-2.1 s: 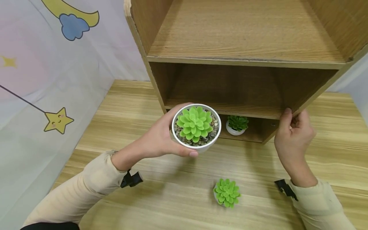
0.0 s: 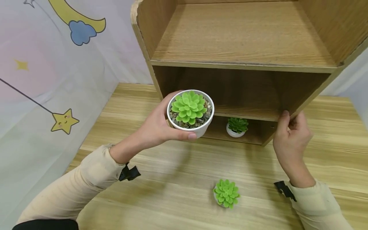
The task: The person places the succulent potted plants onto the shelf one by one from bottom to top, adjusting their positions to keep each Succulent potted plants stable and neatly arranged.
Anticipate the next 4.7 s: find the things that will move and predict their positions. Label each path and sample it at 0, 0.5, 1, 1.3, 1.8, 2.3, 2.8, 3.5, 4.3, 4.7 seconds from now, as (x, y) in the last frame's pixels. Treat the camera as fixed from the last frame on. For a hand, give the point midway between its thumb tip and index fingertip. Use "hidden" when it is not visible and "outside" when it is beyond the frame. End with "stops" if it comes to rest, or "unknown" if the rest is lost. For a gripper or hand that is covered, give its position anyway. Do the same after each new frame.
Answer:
succulent in large white pot: (191, 113) (190, 108) (189, 105) (189, 102) (189, 99) (191, 96) (194, 92) (196, 89) (198, 86) (199, 85)
left hand: (190, 115) (188, 109) (187, 106) (188, 102) (187, 99) (190, 97) (192, 93) (195, 88) (197, 82) (198, 81)

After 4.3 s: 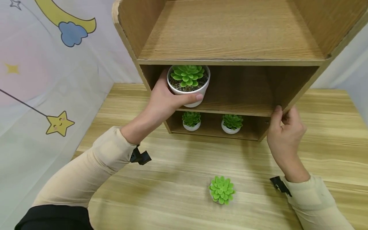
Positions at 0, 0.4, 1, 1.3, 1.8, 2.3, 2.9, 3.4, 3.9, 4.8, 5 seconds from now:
left hand: (187, 80) (188, 79) (188, 79) (189, 78) (189, 78) (189, 77) (189, 77) (189, 77) (186, 77) (181, 83) (181, 85)

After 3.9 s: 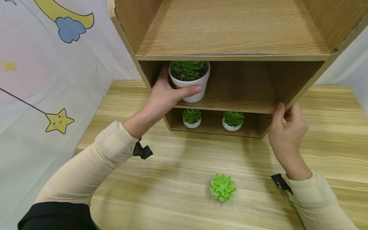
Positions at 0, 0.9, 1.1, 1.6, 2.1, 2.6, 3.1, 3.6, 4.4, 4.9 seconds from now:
left hand: (186, 74) (181, 80) (181, 82) (179, 85) (177, 90) (175, 96) (177, 106) (184, 116) (195, 133) (198, 140)

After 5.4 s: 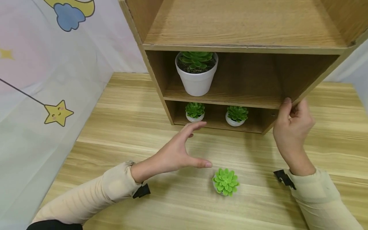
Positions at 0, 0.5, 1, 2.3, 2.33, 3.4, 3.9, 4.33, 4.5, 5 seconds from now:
left hand: (205, 142) (207, 150) (209, 157) (212, 168) (212, 169) (221, 177) (223, 178) (223, 179) stops

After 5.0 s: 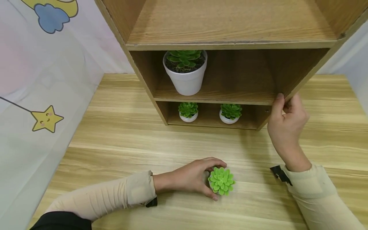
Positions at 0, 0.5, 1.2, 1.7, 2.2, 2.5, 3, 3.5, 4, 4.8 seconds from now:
light green succulent in small white pot: (221, 181) (221, 181) (221, 182) (222, 182) (221, 181) (221, 179) (221, 176) (222, 173) (220, 167) (220, 160)
left hand: (219, 181) (220, 182) (219, 183) (220, 183) (219, 182) (219, 180) (219, 177) (220, 174) (219, 169) (219, 161)

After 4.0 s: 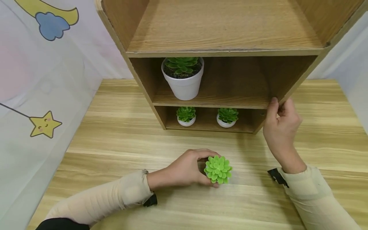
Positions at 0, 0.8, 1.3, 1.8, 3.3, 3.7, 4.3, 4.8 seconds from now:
light green succulent in small white pot: (218, 170) (218, 163) (218, 161) (218, 158) (221, 145) (222, 141) (223, 136) (223, 131)
left hand: (217, 171) (216, 164) (216, 162) (217, 159) (218, 146) (218, 142) (218, 137) (219, 133)

